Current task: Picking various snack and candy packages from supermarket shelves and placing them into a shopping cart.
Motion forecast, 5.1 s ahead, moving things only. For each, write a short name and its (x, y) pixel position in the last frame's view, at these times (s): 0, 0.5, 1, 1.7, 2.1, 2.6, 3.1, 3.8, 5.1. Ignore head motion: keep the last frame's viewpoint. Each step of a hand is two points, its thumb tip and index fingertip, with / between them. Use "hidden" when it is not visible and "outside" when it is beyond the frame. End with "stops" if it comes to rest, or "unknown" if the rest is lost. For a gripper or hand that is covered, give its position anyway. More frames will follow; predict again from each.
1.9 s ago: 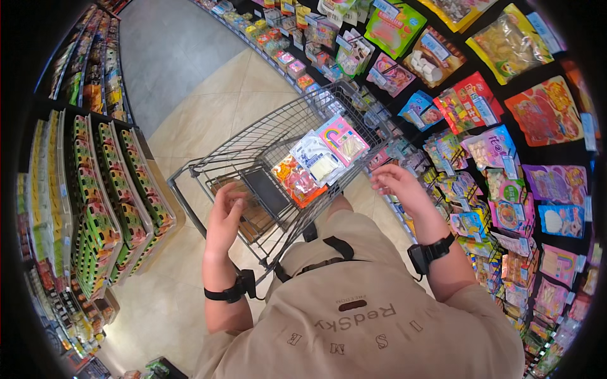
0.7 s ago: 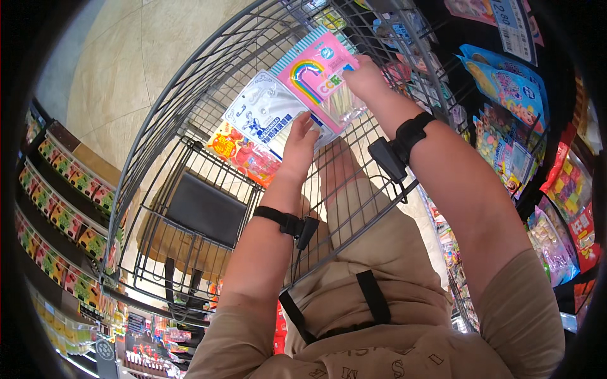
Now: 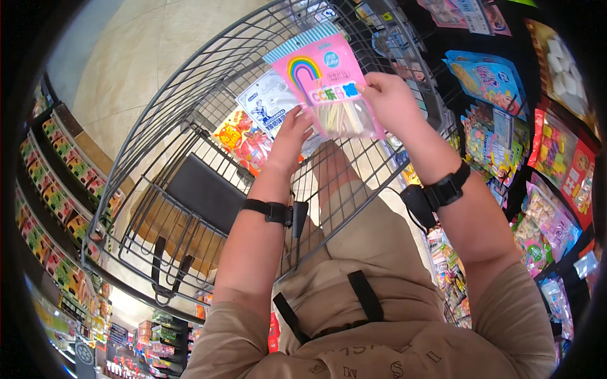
pink rainbow candy straw bag: (324, 85) (265, 295) outside outside (456, 367) (462, 354) (483, 347) (518, 336) (522, 324)
left hand: (309, 116)/(305, 109) (240, 268)/(239, 243) outside outside (453, 359)/(459, 352) (454, 345)/(462, 338) (470, 338)/(480, 330) (507, 326)/(515, 317) (514, 314)/(520, 307)
right hand: (359, 87)/(363, 87) (329, 243)/(318, 227) outside (441, 370)/(445, 362) (440, 350)/(445, 343) (447, 342)/(449, 337) (467, 336)/(469, 331) (500, 328)/(504, 323) (503, 313)/(506, 308)

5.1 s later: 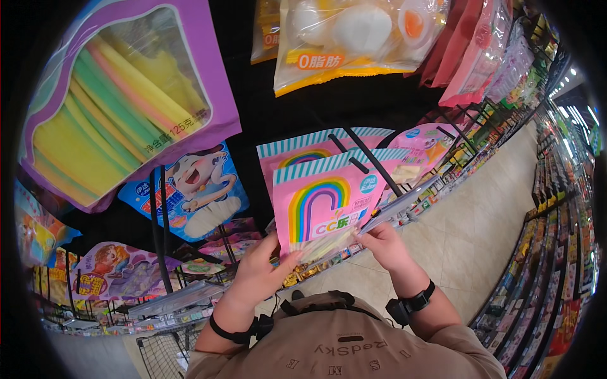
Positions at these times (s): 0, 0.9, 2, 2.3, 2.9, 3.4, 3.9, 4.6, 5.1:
pink rainbow candy straw bag: (327, 208) (321, 176) stops
left hand: (298, 256)/(292, 235) (264, 281)/(265, 268) outside outside outside outside outside (215, 376)/(215, 373) outside/(213, 377)
right hand: (356, 235)/(347, 227) (400, 245)/(393, 236) (387, 327)/(380, 327) (316, 367)/(309, 367) outside outside outside (201, 357)/(201, 349) (198, 366)/(203, 363)

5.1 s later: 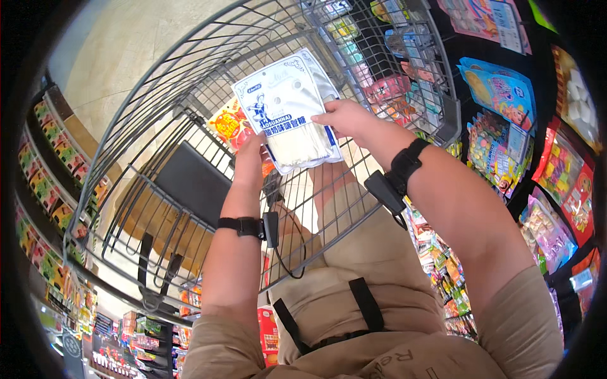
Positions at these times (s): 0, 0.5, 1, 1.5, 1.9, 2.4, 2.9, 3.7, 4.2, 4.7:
white and blue yogurt straw bag: (288, 112) (252, 231) outside outside outside (492, 351) (501, 342) (524, 335) stops
left hand: (261, 135)/(267, 134) (220, 263)/(208, 250) outside outside outside (481, 359)/(494, 355) (489, 349)/(501, 343) (513, 340)/(525, 334) (519, 329)/(528, 323) (518, 328)/(526, 323)
right hand: (311, 119)/(313, 120) (308, 230)/(297, 215) outside outside outside (469, 350)/(476, 341) (481, 338)/(486, 332) (502, 332)/(506, 327) (505, 323)/(510, 317) (504, 323)/(510, 317)

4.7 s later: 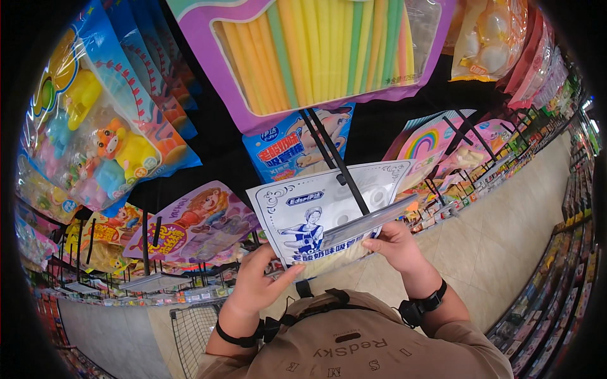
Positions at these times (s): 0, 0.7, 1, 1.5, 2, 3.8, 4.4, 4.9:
white and blue yogurt straw bag: (327, 218) (310, 182) (305, 170) (307, 152) stops
left hand: (299, 267)/(291, 248) (297, 243)/(293, 227) (295, 229)/(287, 215) (292, 249)/(278, 224) (293, 316)/(287, 301) outside outside (231, 367)/(232, 364)
right hand: (365, 244)/(357, 230) (353, 223)/(348, 213) (349, 209)/(343, 196) (368, 227)/(363, 210) (380, 260)/(375, 257) outside (202, 371)/(203, 371) (216, 334)/(219, 335)

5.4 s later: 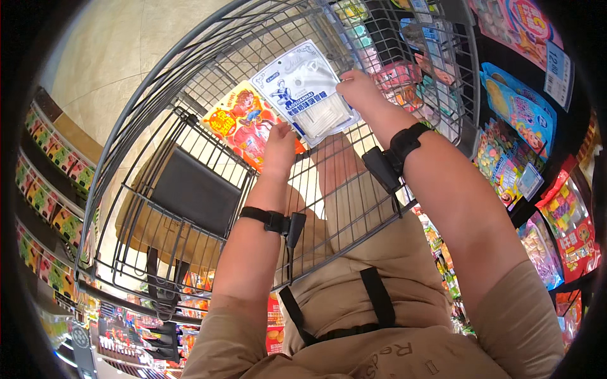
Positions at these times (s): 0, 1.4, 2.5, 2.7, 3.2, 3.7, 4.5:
white and blue yogurt straw bag: (304, 94) outside outside (454, 369) (473, 337) (484, 342) (502, 340)
left hand: (291, 132)/(287, 125) outside/(197, 374) outside (428, 371)/(442, 366) (460, 335)/(469, 330) (472, 338)/(481, 333) (495, 335)/(503, 328)
right hand: (335, 87)/(342, 79) (261, 378)/(246, 359) (427, 367)/(429, 361) (441, 349)/(444, 342) (458, 324)/(462, 319) (470, 330)/(473, 325) (487, 327)/(491, 321)

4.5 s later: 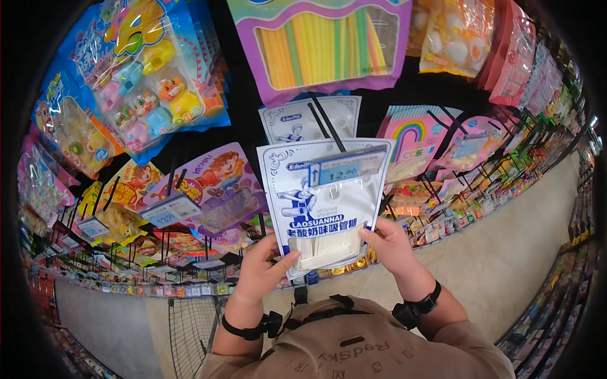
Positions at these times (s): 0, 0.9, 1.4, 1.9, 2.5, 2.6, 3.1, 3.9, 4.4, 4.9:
white and blue yogurt straw bag: (324, 207) (324, 195) (328, 186) (311, 158) (313, 151) stops
left hand: (296, 255)/(292, 234) (297, 249)/(296, 231) (298, 229)/(298, 216) (295, 204)/(294, 195) (292, 235)/(282, 213) (291, 249)/(284, 230) (248, 321)/(248, 311) outside outside outside
right hand: (360, 233)/(354, 225) (362, 229)/(357, 219) (355, 220)/(351, 213) (349, 195)/(347, 187) (364, 217)/(362, 205) (367, 226)/(363, 217) (361, 266)/(356, 266) (253, 361)/(251, 361) outside (205, 376)/(206, 377)

